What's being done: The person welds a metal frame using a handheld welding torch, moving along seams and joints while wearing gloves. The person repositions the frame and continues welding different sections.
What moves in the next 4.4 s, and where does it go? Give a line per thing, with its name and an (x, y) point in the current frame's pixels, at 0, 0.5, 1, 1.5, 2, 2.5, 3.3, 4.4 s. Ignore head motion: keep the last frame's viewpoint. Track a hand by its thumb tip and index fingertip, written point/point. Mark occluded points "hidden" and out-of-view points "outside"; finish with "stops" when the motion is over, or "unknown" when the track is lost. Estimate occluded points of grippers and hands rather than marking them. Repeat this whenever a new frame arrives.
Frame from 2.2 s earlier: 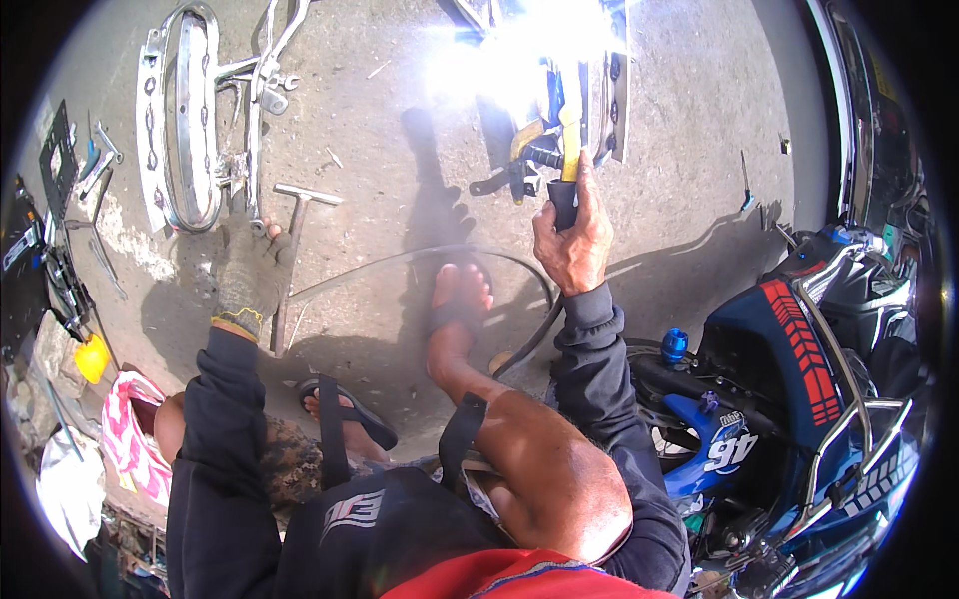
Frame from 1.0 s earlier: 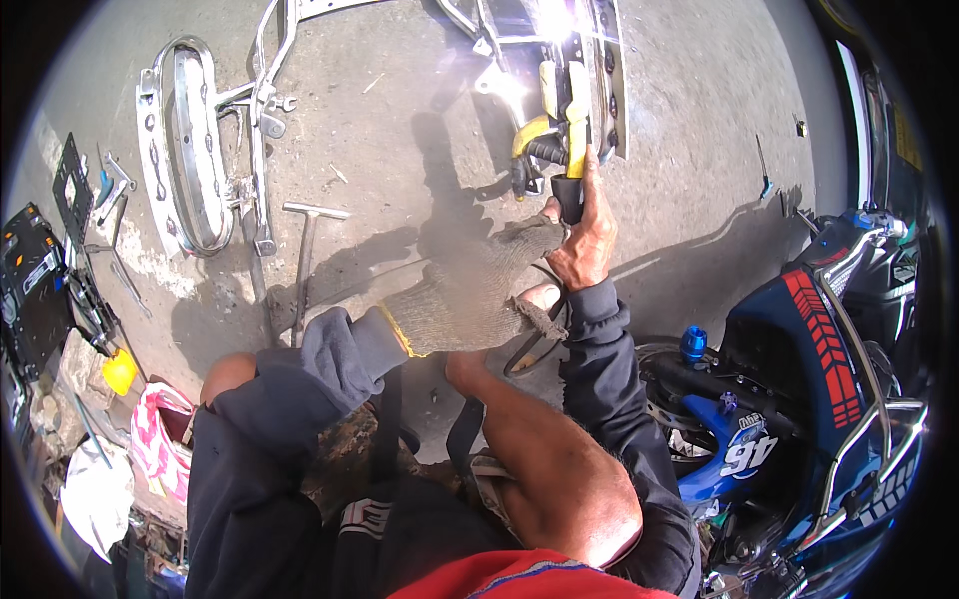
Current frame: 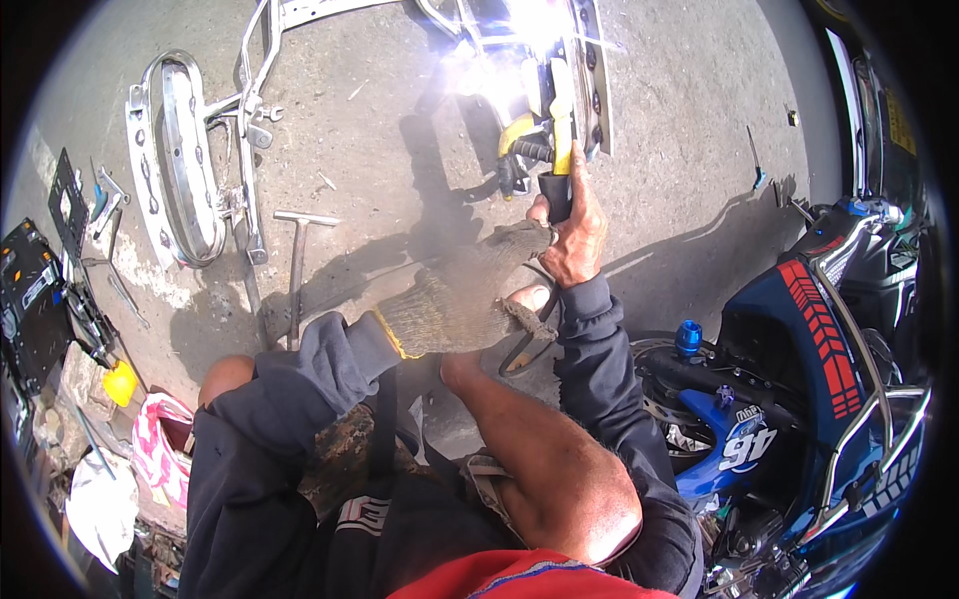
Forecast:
left hand: (525, 300)/(542, 236) (529, 296)/(542, 234) (526, 291)/(541, 215) (525, 300)/(540, 238) (534, 292)/(539, 231) (535, 294)/(542, 231) (529, 297)/(531, 234) (531, 288)/(539, 227)

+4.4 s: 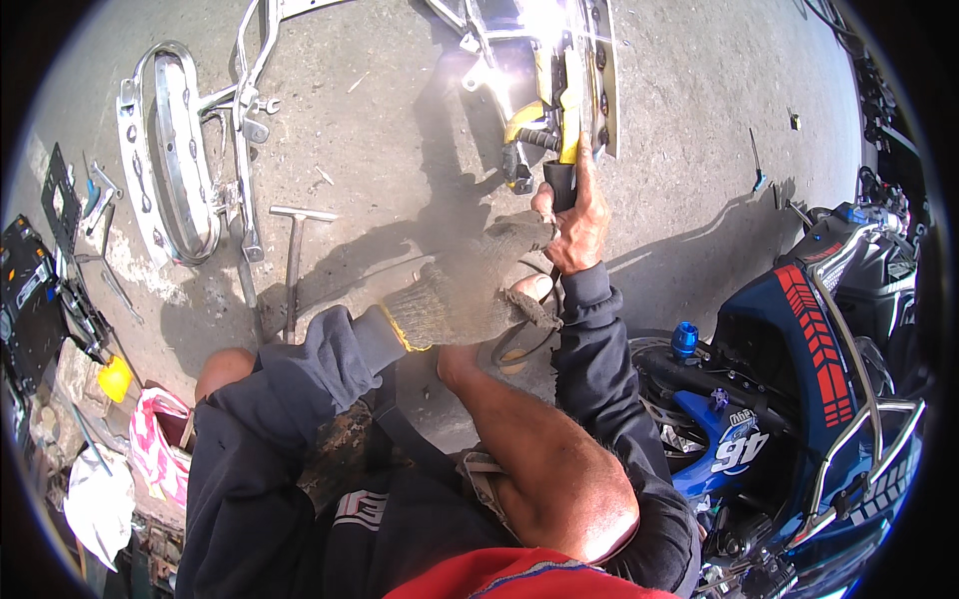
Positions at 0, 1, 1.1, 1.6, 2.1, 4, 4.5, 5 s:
yellow and black welding electrode holder: (569, 136) (568, 136) (568, 136) (567, 135) (565, 154) (560, 167) stops
left hand: (531, 290)/(541, 229) (528, 283)/(541, 227) (526, 283)/(539, 227) (527, 281)/(537, 225) (529, 300)/(540, 245) stops
right hand: (544, 193)/(582, 140) (547, 191)/(584, 134) (545, 189)/(584, 134) (539, 186)/(580, 137) (550, 215)/(581, 154) (545, 221)/(574, 165) stops

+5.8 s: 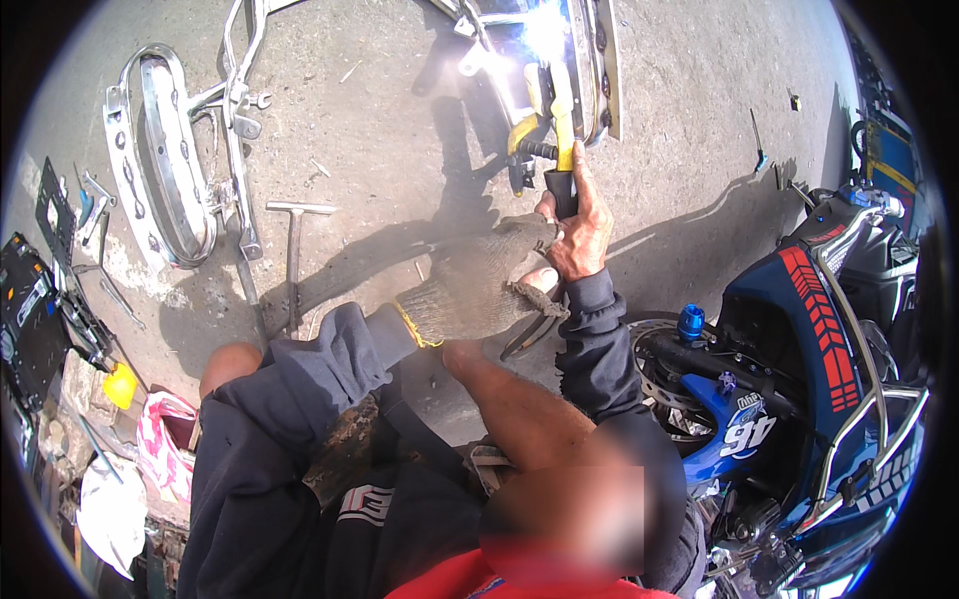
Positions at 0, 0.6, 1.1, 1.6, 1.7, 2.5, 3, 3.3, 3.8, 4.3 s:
yellow and black welding electrode holder: (565, 145) (565, 144) (555, 139) (550, 142) (550, 141) (551, 131) (553, 171) (559, 180) (566, 168) (567, 165)
left hand: (523, 280)/(537, 225) (530, 285)/(531, 234) (519, 270)/(530, 230) (523, 269)/(521, 247) (525, 266)/(523, 246) (521, 256)/(530, 229) (527, 293)/(544, 256) (531, 297)/(548, 260) (536, 288)/(551, 252) (536, 282)/(555, 246)
right hand: (550, 200)/(578, 146) (546, 207)/(577, 146) (546, 198)/(572, 138) (539, 197)/(563, 141) (538, 194)/(566, 135) (543, 193)/(566, 127) (552, 235)/(571, 175) (556, 245)/(576, 185) (561, 228)/(584, 170) (564, 226)/(580, 169)

